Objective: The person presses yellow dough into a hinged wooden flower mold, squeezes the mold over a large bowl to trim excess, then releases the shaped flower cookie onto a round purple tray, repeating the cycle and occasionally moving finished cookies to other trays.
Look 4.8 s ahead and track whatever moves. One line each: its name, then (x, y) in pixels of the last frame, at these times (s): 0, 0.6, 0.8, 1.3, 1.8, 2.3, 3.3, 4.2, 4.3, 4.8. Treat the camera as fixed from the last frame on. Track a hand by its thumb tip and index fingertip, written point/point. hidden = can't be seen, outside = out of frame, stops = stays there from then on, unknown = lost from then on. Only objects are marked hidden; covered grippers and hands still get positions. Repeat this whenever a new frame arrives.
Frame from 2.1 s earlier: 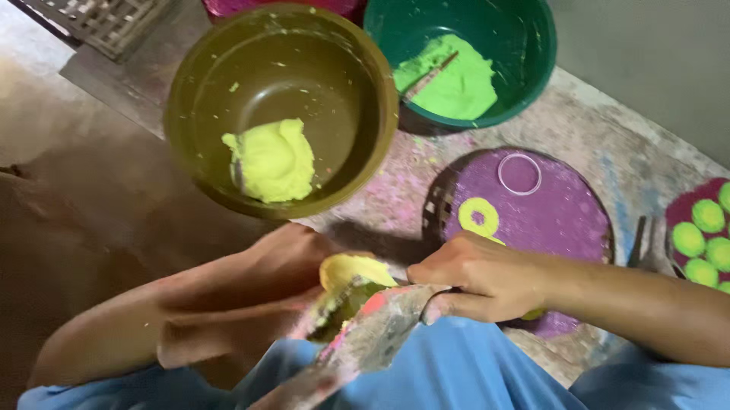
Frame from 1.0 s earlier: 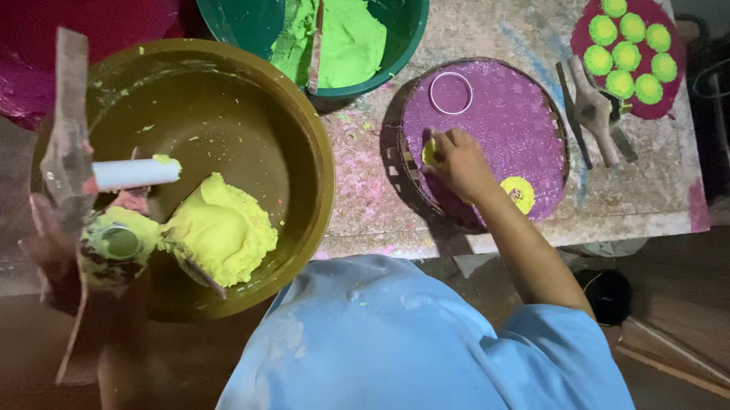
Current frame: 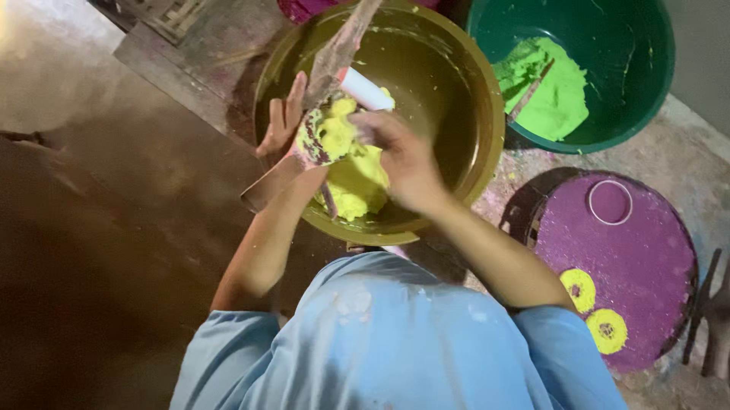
hinged wooden dough press with brass nozzle: hidden (290, 98) (283, 99) (285, 90) (327, 107) (319, 112) (302, 91) (296, 81) (279, 65) (232, 91)
flat spatula smeared with yellow dough: (328, 200) (324, 178) (339, 140) (348, 173) (398, 145) (364, 145) (353, 126) (337, 133) (346, 117) (369, 78)
right hand: (377, 160)/(362, 127) (332, 179)/(327, 161) (356, 147)/(349, 136) (369, 182)/(349, 169) (434, 149)/(420, 148) (430, 167)/(415, 151) (414, 154)/(396, 129) (366, 155)/(353, 138) (370, 151)/(357, 138) (402, 110)/(389, 87)

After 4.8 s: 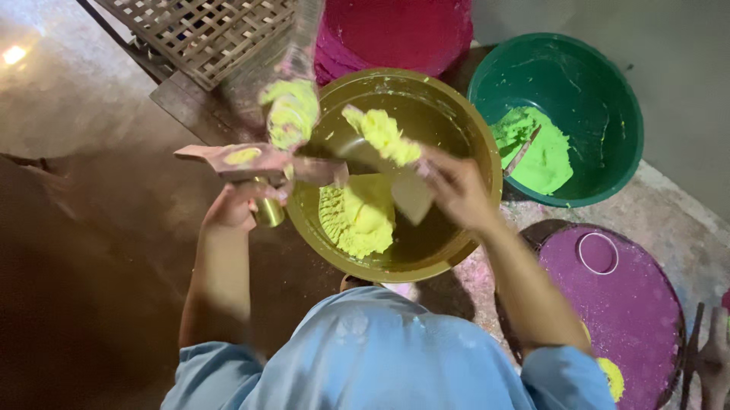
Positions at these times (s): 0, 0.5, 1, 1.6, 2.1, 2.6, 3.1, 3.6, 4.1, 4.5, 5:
hinged wooden dough press with brass nozzle: (274, 146) (278, 146) (264, 119) (370, 156) (462, 177) (601, 300) (608, 407) (674, 375) outside outside (650, 380)
flat spatula smeared with yellow dough: (390, 141) (354, 131) (338, 172) (345, 200) (352, 225) stops
thin white ring: (598, 254) (598, 254) (598, 254) (598, 254) (598, 254) (598, 254) (598, 254) (598, 254) (567, 287) (553, 313) (588, 320)
left hand: (272, 191)/(283, 159) (298, 193)/(307, 173) (286, 167)/(286, 152) (409, 191)/(406, 187) (486, 216)/(486, 206) (538, 327)/(569, 302) (537, 382)/(564, 365) (628, 361)/(635, 334) (556, 270)/(550, 266) (537, 296)/(535, 284) (625, 276)/(672, 272)
right hand: (418, 170)/(407, 150) (386, 153)/(378, 140) (370, 189)/(362, 181) (403, 219)/(420, 200) (521, 230)/(521, 225) (715, 323)/(703, 251) outside outside/(652, 388) outside outside outside

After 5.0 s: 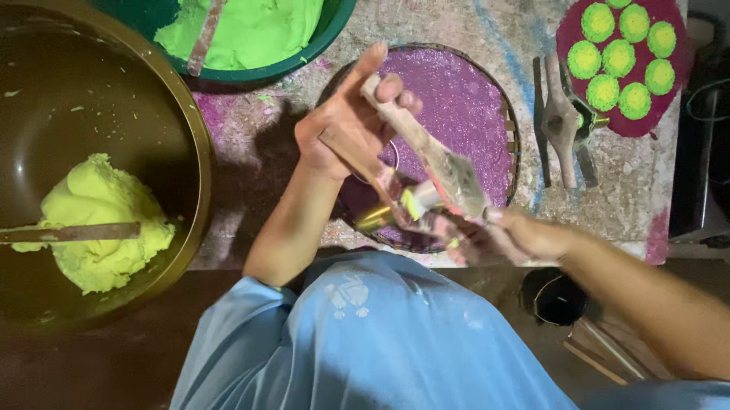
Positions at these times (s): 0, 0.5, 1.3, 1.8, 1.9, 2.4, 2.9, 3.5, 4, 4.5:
hinged wooden dough press with brass nozzle: (431, 191) (388, 133) (379, 131) (408, 119) (408, 114) (503, 116) (558, 136) (464, 130) (371, 99) (381, 90)
thin white ring: (376, 157) (376, 157) (376, 157) (376, 157) (376, 157) (373, 145) (363, 127) stops
round woven tray with purple mesh: (424, 146) (424, 146) (424, 146) (424, 146) (424, 146) (424, 146) (419, 140) (418, 119) stops
left hand: (325, 105)/(374, 62) (276, 60)/(295, 61) (271, 52)/(295, 61) (324, 60)/(345, 59) (349, 98)/(343, 85) (376, 177)/(369, 97) (341, 136)/(335, 101) (352, 120)/(357, 91) (228, 30)/(272, 49) (255, 23)/(287, 47)
right hand: (484, 207)/(443, 228) (436, 156)/(428, 182) (419, 154)/(425, 184) (443, 143)/(439, 155) (442, 144)/(436, 139) (517, 174)/(479, 156) (559, 202)/(518, 178) (492, 176)/(459, 180) (418, 109)/(431, 140) (417, 104)/(428, 111)

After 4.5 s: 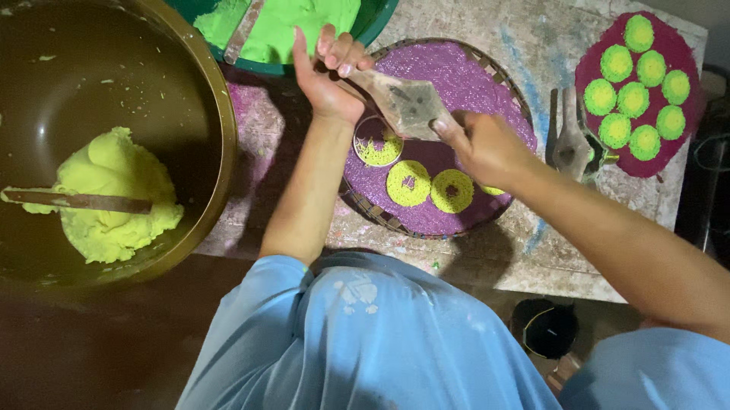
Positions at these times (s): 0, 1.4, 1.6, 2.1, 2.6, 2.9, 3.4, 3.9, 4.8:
hinged wooden dough press with brass nozzle: (405, 107) (464, 97) (481, 118) (504, 137) (514, 144) (524, 149) (551, 166) (353, 233) outside
thin white ring: (378, 141) (378, 141) (376, 141) (376, 140) (373, 140) (383, 132) (393, 114) stops
left hand: (294, 30)/(321, 55) (366, 155)/(360, 133) (370, 176)/(356, 159) (362, 156)/(360, 154) (371, 167)/(367, 112) (389, 162)/(382, 87) (348, 118)/(349, 88) (342, 236)/(334, 213) outside
right hand: (438, 124)/(446, 132) (489, 136)/(468, 132) (502, 171)/(471, 153) (511, 192)/(478, 174) (516, 204)/(483, 185) (524, 205)/(491, 191) (531, 220)/(507, 206) (417, 268)/(419, 228) (137, 242)/(142, 211)

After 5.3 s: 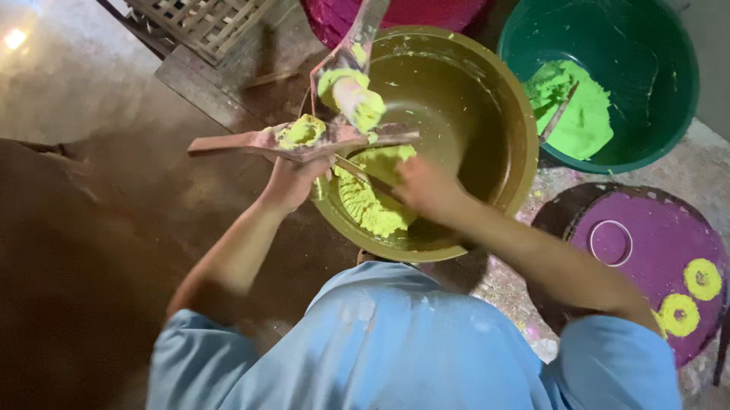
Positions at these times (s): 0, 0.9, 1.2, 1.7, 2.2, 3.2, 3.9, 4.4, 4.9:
hinged wooden dough press with brass nozzle: (322, 114) (332, 119) (382, 144) (342, 112) (360, 99) (299, 78) (541, 265) (644, 302) outside
flat spatula smeared with yellow dough: (367, 179) (419, 214) (421, 161) (399, 135) (410, 120) (394, 150) (353, 214) stops
round woven tray with purple mesh: (644, 273) (644, 273) (644, 273) (644, 273) (644, 273) (644, 273) (644, 273) (644, 273) (629, 289)
left hand: (331, 164)/(336, 151) (354, 144)/(344, 110) (384, 176)/(382, 121) (370, 141)/(366, 99) (375, 129)/(367, 81) (312, 134)/(319, 107) (501, 281)/(514, 254) (632, 314)/(648, 291) (571, 251)/(571, 220)
right hand: (392, 185)/(397, 166) (451, 217)/(440, 211) (453, 178)/(454, 167) (454, 182)/(442, 158) (431, 166)/(427, 149) (432, 174)/(420, 156) (650, 300)/(660, 263) (692, 377)/(665, 308) outside

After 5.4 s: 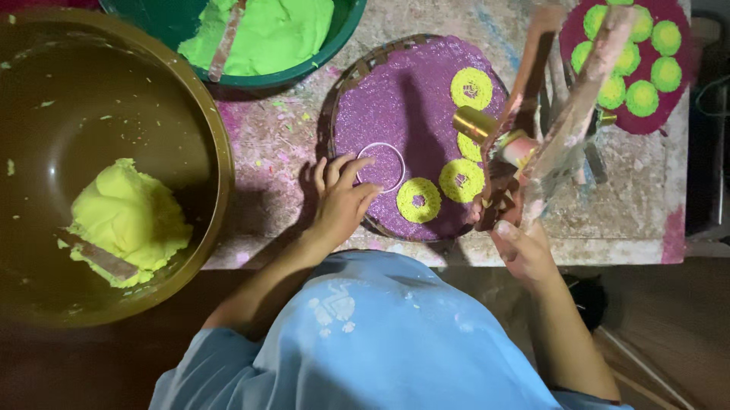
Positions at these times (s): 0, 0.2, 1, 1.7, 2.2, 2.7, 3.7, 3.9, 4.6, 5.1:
hinged wooden dough press with brass nozzle: (527, 148) (466, 154) (387, 151) (382, 147) (416, 134) (455, 121) (565, 163) (556, 160) (451, 129) (460, 130)
thin white ring: (380, 167) (378, 171) (378, 171) (378, 171) (378, 171) (380, 171) (427, 149) (427, 154) stops
left hand: (377, 196)/(378, 189) (357, 140)/(378, 111) (289, 85)/(315, 92) (287, 76)/(313, 86) (339, 86)/(383, 91) (374, 175)/(369, 118) (411, 132)/(419, 121) (409, 139)/(418, 126) (377, 45)/(388, 63) (392, 53)/(397, 72)
right hand: (503, 229)/(495, 185) (502, 215)/(457, 192) (437, 167)/(430, 200) (420, 163)/(433, 197) (458, 155)/(465, 184) (486, 160)/(464, 168) (576, 219)/(523, 201) (567, 215)/(519, 209) (492, 143)/(495, 190) (492, 147)/(494, 169)

